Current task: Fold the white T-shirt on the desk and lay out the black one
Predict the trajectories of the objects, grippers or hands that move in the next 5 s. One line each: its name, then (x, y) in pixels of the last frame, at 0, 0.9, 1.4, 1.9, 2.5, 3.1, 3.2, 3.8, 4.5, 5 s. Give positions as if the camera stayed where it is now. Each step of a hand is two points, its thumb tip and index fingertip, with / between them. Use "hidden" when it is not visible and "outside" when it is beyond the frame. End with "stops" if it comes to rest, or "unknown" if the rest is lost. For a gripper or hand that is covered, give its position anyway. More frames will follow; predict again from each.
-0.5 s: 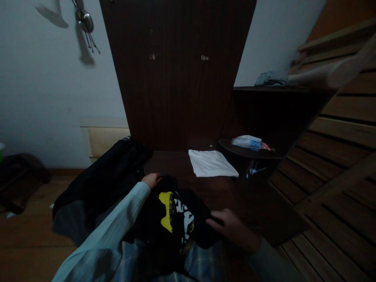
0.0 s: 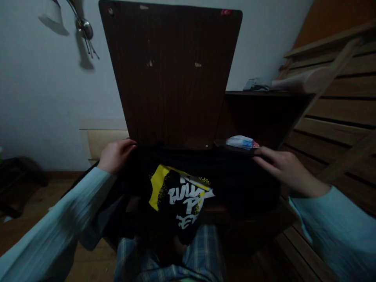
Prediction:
black T-shirt with yellow and white print: (188, 202) (191, 186) (184, 181) (183, 196) (185, 199) (185, 195) (185, 195) (186, 199) stops
left hand: (136, 147)/(136, 147) (114, 99)/(110, 104) unknown
right hand: (254, 159)/(253, 161) (269, 80)/(260, 85) (287, 64)/(277, 69) (280, 70)/(272, 70) (252, 119)/(248, 119) (215, 138)/(213, 137) (214, 139)/(212, 139) (206, 148)/(203, 148) (199, 153)/(201, 152) (194, 154)/(193, 154)

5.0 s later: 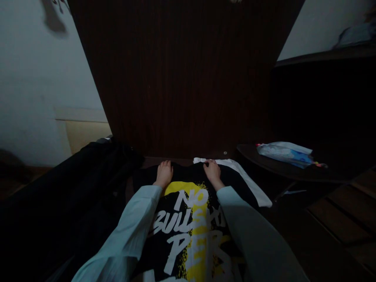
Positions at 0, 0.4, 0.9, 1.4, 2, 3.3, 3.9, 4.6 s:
left hand: (172, 166)/(171, 161) (167, 168)/(171, 165) (171, 166)/(170, 161) (175, 169)/(177, 168) (178, 173)/(179, 166) (143, 173)/(144, 172) (150, 169)/(144, 169) (136, 175)/(127, 178)
right hand: (206, 164)/(204, 163) (209, 161)/(207, 161) (208, 161)/(207, 161) (206, 162)/(202, 161) (177, 171)/(175, 165) unknown

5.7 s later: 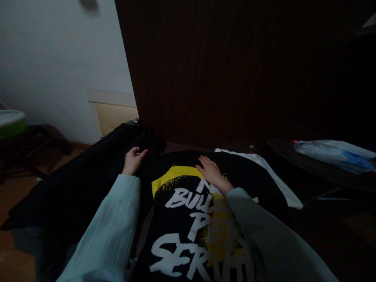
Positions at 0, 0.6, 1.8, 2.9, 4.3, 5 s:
black T-shirt with yellow and white print: (206, 231) (207, 232) (210, 224) (215, 207) (216, 210) (217, 211)
left hand: (148, 150)/(142, 152) (147, 161)/(146, 156) (175, 142)/(174, 142) (133, 241)/(136, 235) outside outside
right hand: (197, 166)/(198, 159) (218, 152)/(216, 150) (254, 152)/(256, 150) (318, 261)/(306, 247) outside outside

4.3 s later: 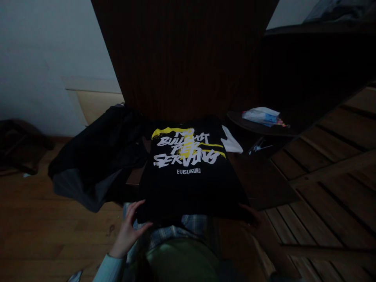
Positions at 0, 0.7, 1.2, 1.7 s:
right hand: (240, 219)/(238, 206) (244, 219)/(241, 205) (252, 213)/(244, 207) (266, 209)/(259, 202)

